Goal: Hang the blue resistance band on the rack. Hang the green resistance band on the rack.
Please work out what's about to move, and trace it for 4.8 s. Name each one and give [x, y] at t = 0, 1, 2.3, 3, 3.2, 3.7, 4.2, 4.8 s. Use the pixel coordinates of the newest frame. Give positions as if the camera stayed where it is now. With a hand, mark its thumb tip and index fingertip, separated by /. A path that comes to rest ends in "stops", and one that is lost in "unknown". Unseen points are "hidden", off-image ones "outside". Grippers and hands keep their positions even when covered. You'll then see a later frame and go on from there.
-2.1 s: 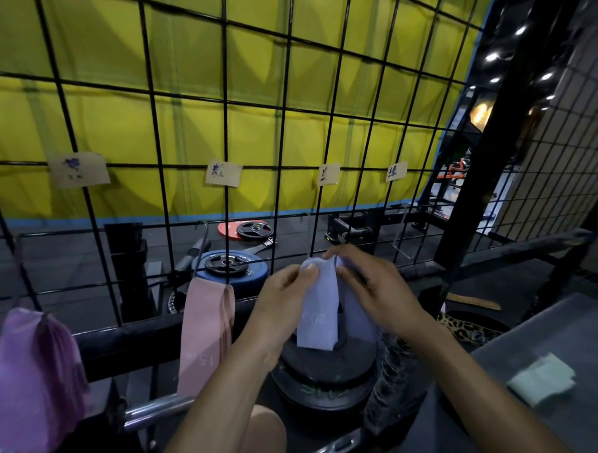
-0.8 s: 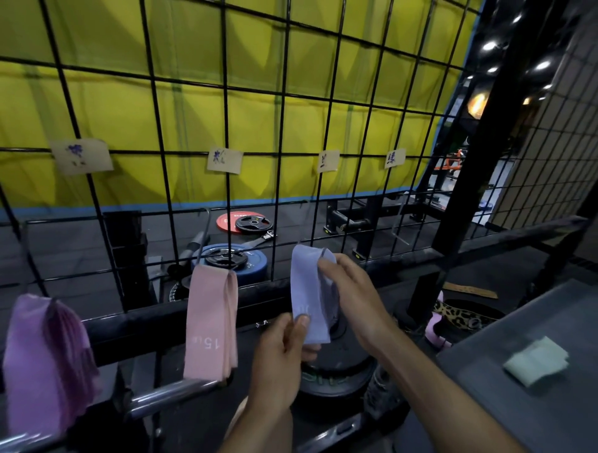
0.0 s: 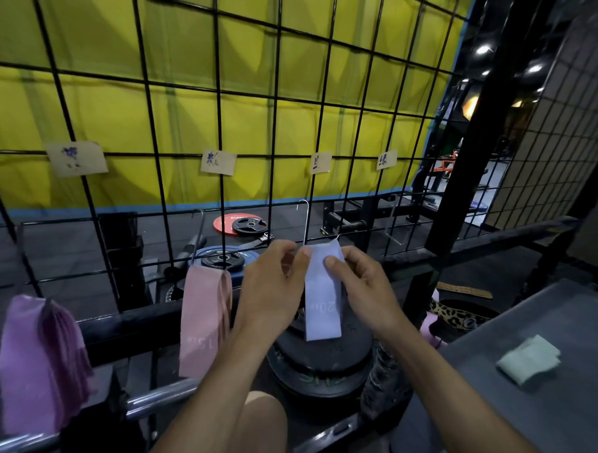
green resistance bands: [529, 359] [529, 359] [529, 359] [536, 352] [539, 352] [537, 353] [544, 353] outside
left hand: [309, 248]/[305, 251] [304, 255]/[305, 250] [505, 373]/[507, 367] [516, 369]/[509, 354] [518, 363]/[508, 356] [516, 356]/[514, 355] [546, 372]/[545, 373] [527, 385]/[543, 364]
right hand: [329, 258]/[323, 263] [316, 270]/[322, 255] [523, 384]/[538, 392] [521, 362]/[526, 374] [529, 359]/[527, 374] [535, 364]/[532, 375] [566, 359]/[556, 370] outside

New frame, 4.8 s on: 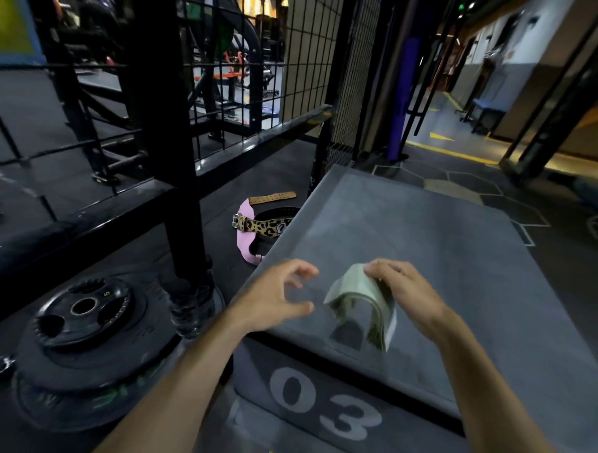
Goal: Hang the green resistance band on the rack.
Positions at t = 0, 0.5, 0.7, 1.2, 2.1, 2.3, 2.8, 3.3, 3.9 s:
green resistance bands: [363, 291] [334, 317] [314, 333] [282, 352] [56, 252] [25, 153] [56, 157] [64, 168] [66, 185]
left hand: [310, 305]/[319, 275] [325, 340]/[319, 311] [307, 357]/[311, 322] [272, 330]/[271, 340] outside/[50, 236] outside outside outside outside
right hand: [363, 265]/[373, 286] [323, 294]/[347, 313] [306, 308]/[315, 315] [274, 324]/[284, 319] [60, 188]/[69, 224] [19, 97]/[8, 111] [6, 106]/[10, 85] outside [13, 135]/[10, 139]

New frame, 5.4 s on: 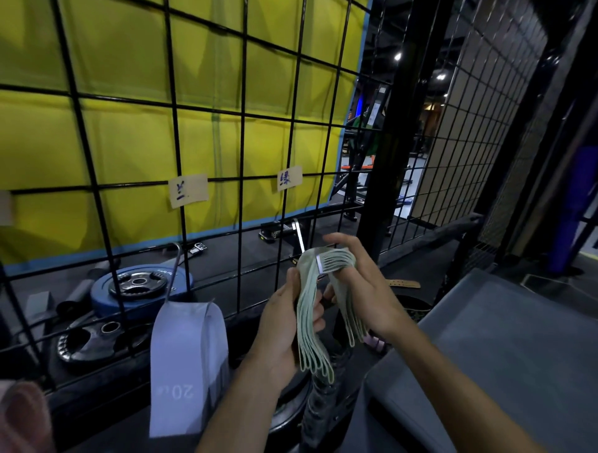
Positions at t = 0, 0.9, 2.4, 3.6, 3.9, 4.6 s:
green resistance bands: [322, 290] [332, 297] [311, 305] stops
left hand: [297, 266]/[323, 281] [313, 251]/[335, 267] [312, 352]/[315, 355] [313, 377]/[296, 331] [313, 372]/[299, 326] [301, 319]/[308, 298]
right hand: [336, 262]/[322, 240] [341, 270]/[324, 259] [307, 307]/[304, 302] [317, 326]/[318, 320] [321, 329]/[320, 322] [323, 271]/[329, 248]

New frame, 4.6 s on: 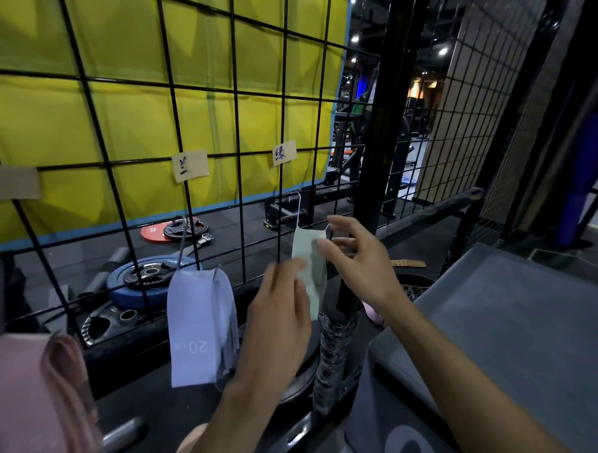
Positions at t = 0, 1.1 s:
left hand: [301, 282]/[307, 263] [294, 267]/[299, 227]
right hand: [320, 239]/[326, 218] [312, 246]/[319, 232]

